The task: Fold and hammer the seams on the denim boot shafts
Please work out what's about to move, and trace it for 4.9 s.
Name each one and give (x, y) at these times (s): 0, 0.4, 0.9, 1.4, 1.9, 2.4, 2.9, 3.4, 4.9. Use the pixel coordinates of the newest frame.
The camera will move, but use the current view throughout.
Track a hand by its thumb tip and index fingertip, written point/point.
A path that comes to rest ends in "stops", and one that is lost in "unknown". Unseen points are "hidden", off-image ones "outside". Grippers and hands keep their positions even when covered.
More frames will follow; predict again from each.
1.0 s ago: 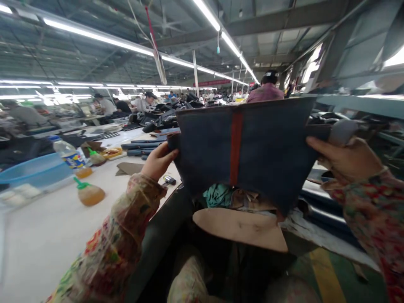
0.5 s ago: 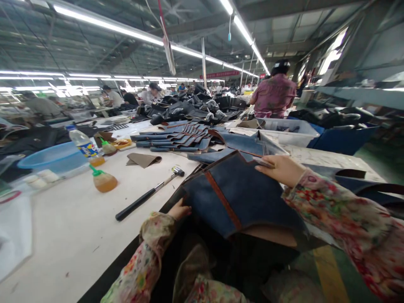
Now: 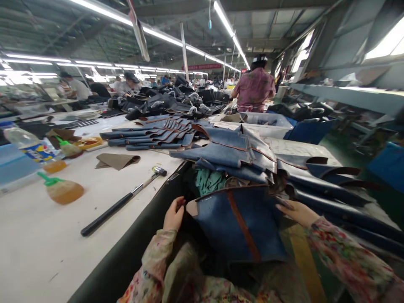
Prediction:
blue denim boot shaft with brown stripe: (239, 223) (245, 221) (248, 227) (233, 219) (233, 219) (232, 219) (231, 217) (232, 221) (233, 223)
left hand: (187, 207)/(188, 198) (233, 194)/(233, 184) (237, 198)/(239, 191) (252, 219)/(263, 211) (261, 220)/(266, 212) (275, 223)/(275, 213) (256, 219)/(257, 210) (229, 217)/(234, 206) (231, 216)/(235, 210)
right hand: (277, 205)/(283, 212) (265, 189)/(262, 189) (265, 197)/(268, 202) (281, 239)/(274, 223) (285, 241)/(275, 223) (287, 222)/(281, 209) (267, 218)/(260, 209) (242, 212)/(237, 205) (240, 214)/(234, 209)

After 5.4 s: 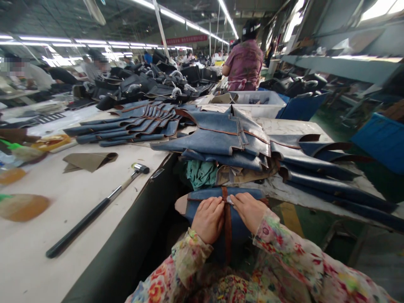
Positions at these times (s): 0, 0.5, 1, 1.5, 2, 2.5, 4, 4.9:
blue denim boot shaft with brown stripe: (226, 221) (226, 227) (222, 222) (217, 221) (225, 223) (227, 224) (229, 222) (233, 219)
black-handled hammer: (101, 207) (101, 207) (101, 207) (101, 207) (101, 207) (108, 200) (172, 236) (193, 215)
left hand: (223, 212)/(226, 204) (210, 213)/(215, 204) (203, 213)/(207, 200) (183, 211)/(186, 199) (189, 212)/(191, 200) (97, 212)/(90, 208) (161, 255)/(163, 252) (187, 244)/(188, 236)
right hand: (236, 206)/(230, 198) (236, 207)/(225, 201) (215, 206)/(206, 202) (191, 205)/(185, 203) (222, 207)/(213, 204) (232, 211)/(221, 205) (247, 220)/(235, 212) (262, 225)/(250, 215)

